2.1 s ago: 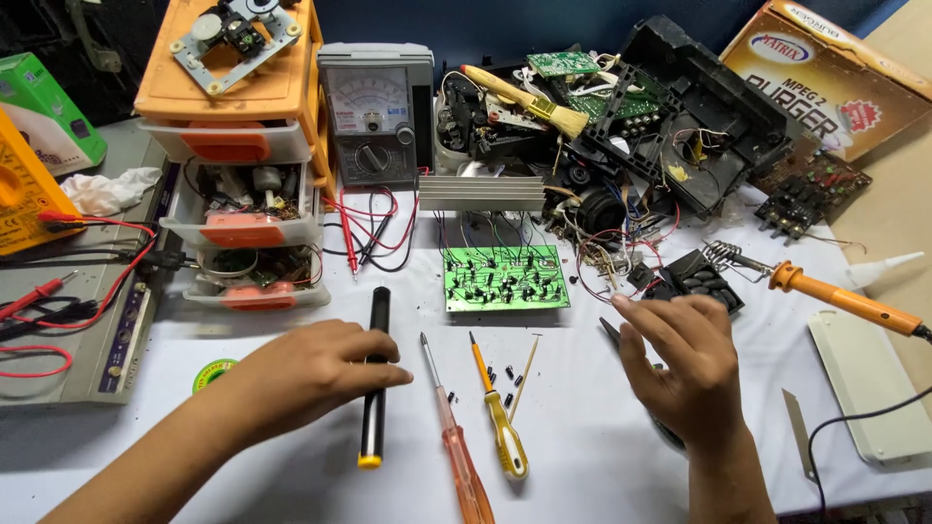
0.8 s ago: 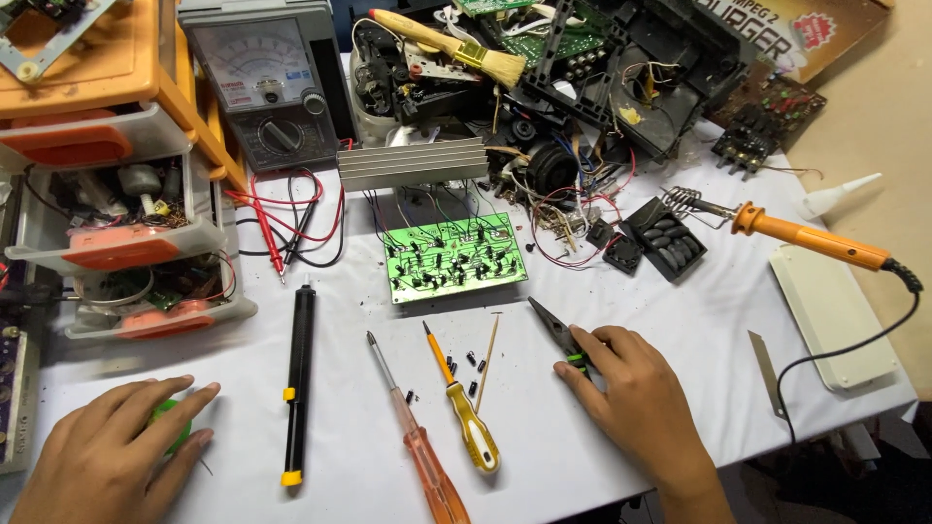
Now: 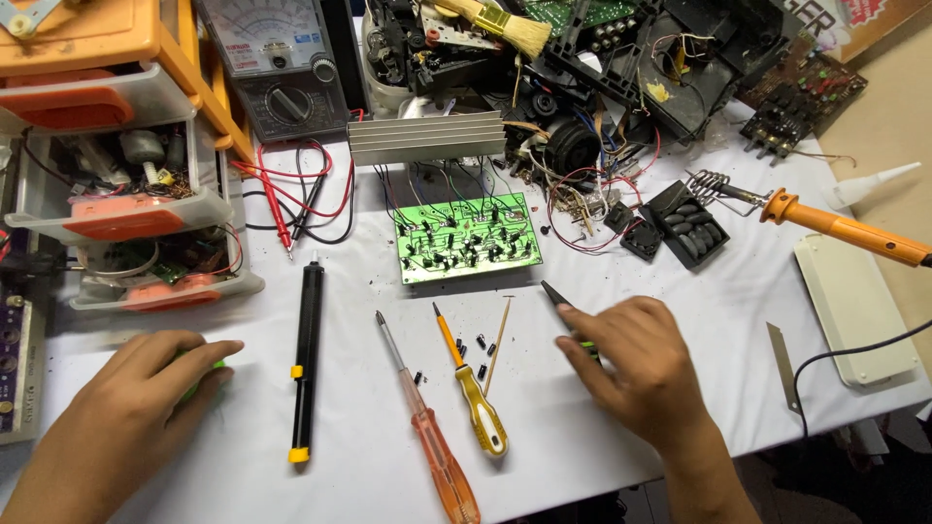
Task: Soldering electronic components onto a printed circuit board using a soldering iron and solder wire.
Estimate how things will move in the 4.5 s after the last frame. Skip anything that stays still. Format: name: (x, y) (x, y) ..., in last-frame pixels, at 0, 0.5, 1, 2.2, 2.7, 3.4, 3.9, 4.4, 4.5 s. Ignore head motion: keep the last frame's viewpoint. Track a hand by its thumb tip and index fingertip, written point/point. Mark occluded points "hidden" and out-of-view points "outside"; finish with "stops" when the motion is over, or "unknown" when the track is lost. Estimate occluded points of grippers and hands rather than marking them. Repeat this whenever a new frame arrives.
green spool of solder wire: (204, 381) (228, 382) (231, 376) (228, 352) (223, 351) (238, 347) (236, 343) (240, 335) (240, 335)
left hand: (219, 384)/(233, 344) (250, 378)/(271, 349) (238, 386)/(275, 346) (250, 370)/(252, 324) (243, 357)/(234, 325) (245, 379)/(249, 316) (245, 368)/(248, 310) (255, 373)/(252, 296) (253, 372)/(252, 296)
right hand: (558, 340)/(563, 313) (538, 286)/(534, 256) (539, 293)/(535, 259) (566, 282)/(565, 271) (544, 316)/(544, 301) (559, 289)/(554, 266) (549, 290)/(543, 267) (586, 278)/(574, 245) (590, 284)/(578, 242)

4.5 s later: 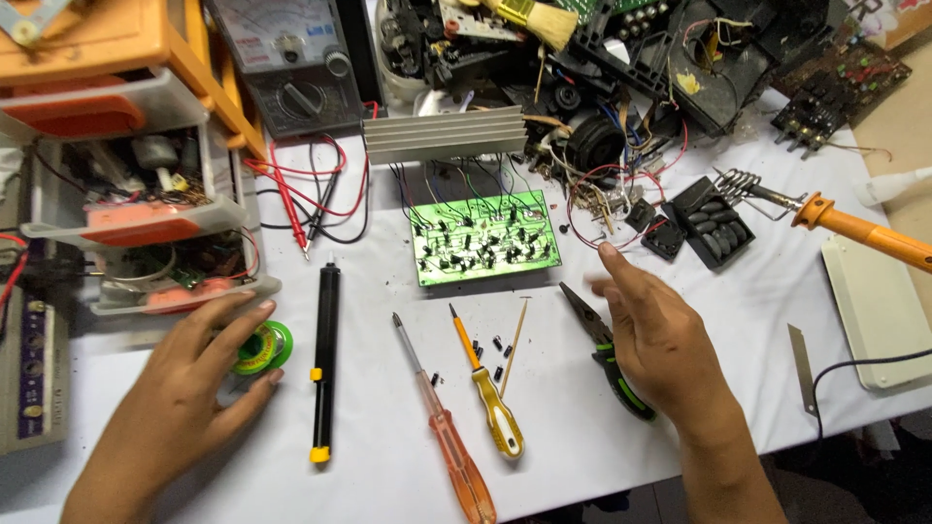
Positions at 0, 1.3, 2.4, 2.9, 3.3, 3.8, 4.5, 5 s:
needle-nose pliers with green and black handles: (606, 351) (606, 351) (674, 324) (578, 218) (565, 229) (542, 236) stops
small black capacitor: hidden (515, 244) (478, 223) (469, 219) (453, 192) (457, 216) (467, 224) (467, 227)
left hand: (273, 380)/(270, 306) (516, 249)/(520, 233) (465, 231)/(473, 230) (460, 222)/(467, 219) (445, 194)/(452, 189) (449, 211)/(456, 210) (458, 224)/(468, 220) (461, 229)/(466, 225)
right hand: (610, 297)/(601, 258) (521, 243)/(523, 239) (675, 350)/(662, 305) (570, 238)/(575, 173) (567, 239)/(570, 191) (555, 246)/(547, 216) (556, 238)/(551, 221) (564, 237)/(550, 230)

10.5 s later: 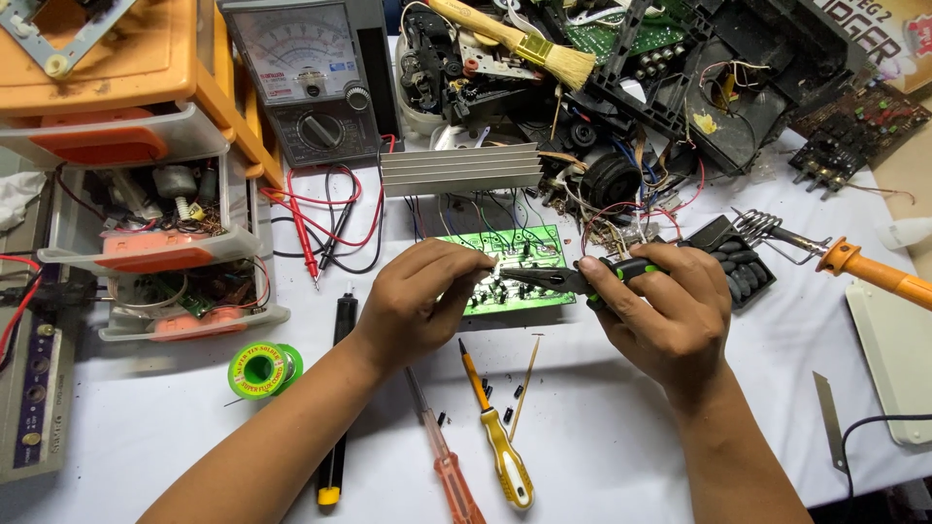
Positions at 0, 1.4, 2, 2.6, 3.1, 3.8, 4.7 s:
needle-nose pliers with green and black handles: (578, 279) (587, 296) (589, 279) (580, 282) (584, 283) (581, 293) (580, 298)
left hand: (483, 265)/(495, 264) (493, 287)/(508, 293) (490, 275)/(496, 273) (490, 277)/(498, 279) (481, 267)/(497, 269) (482, 279)/(501, 282) (484, 282)/(505, 285)

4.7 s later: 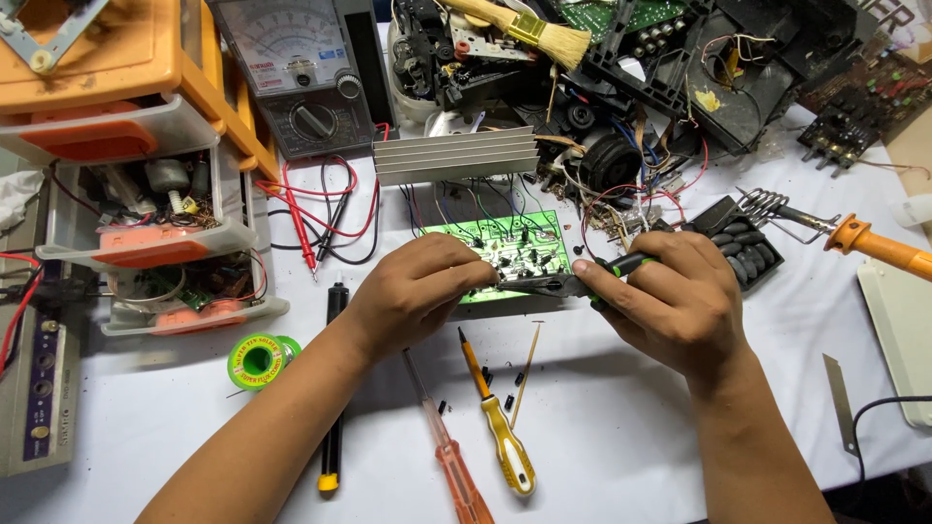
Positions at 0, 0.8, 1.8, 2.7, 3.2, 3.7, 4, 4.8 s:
needle-nose pliers with green and black handles: (577, 284) (600, 266) (619, 373) stops
orange soldering iron: (884, 249) (884, 249) (884, 249) (898, 255) outside outside outside (758, 233)
small black capacitor: hidden (478, 262) (443, 228) (438, 210) (431, 208) (436, 212) (439, 215) (462, 226)
left hand: (479, 270)/(500, 272) (478, 262)/(481, 260) (435, 237)/(440, 229) (431, 220)/(431, 209) (424, 217)/(425, 207) (430, 222)/(430, 212) (435, 224)/(434, 215) (452, 224)/(458, 221)
right hand: (599, 271)/(578, 269) (619, 270)/(606, 258) (617, 405)/(620, 369) (927, 275)/outside outside outside (922, 187)/(921, 147) (751, 234)/(750, 215)

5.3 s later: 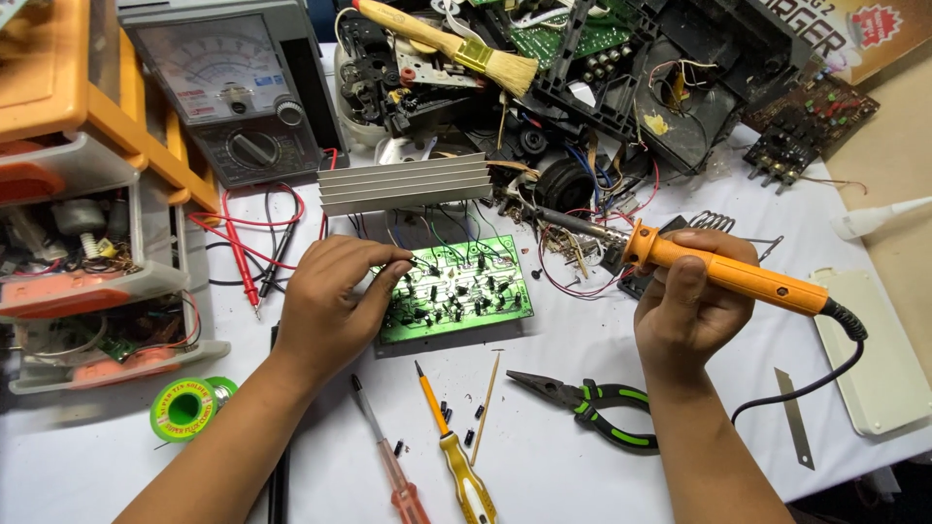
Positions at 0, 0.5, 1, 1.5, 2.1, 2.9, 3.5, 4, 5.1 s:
orange soldering iron: (699, 262) (707, 253) (704, 259) (709, 256) (759, 247) (799, 270) (768, 297) (728, 286) (584, 317)
green circuit board with wired metal heat sink: (454, 288) (454, 288) (454, 288) (454, 288) (454, 288) (447, 301) (423, 344) (430, 348) (429, 333)
small black capacitor: (412, 261) hidden hidden hidden hidden hidden hidden hidden (477, 319)
left hand: (401, 259)/(410, 256) (444, 315)/(442, 309) (446, 318)/(445, 313) (455, 287)/(457, 283) (418, 251)/(419, 235) (379, 265)/(381, 263) (334, 398)/(328, 385) (345, 411)/(338, 405) (465, 323)/(472, 316)
right hand: (699, 261)/(696, 243) (711, 254)/(701, 240) (710, 257)/(701, 243) (718, 253)/(704, 240) (781, 246)/(766, 235) (789, 247)/(763, 235) (753, 260)/(728, 246) (720, 256)/(698, 243) (530, 334)/(573, 309)

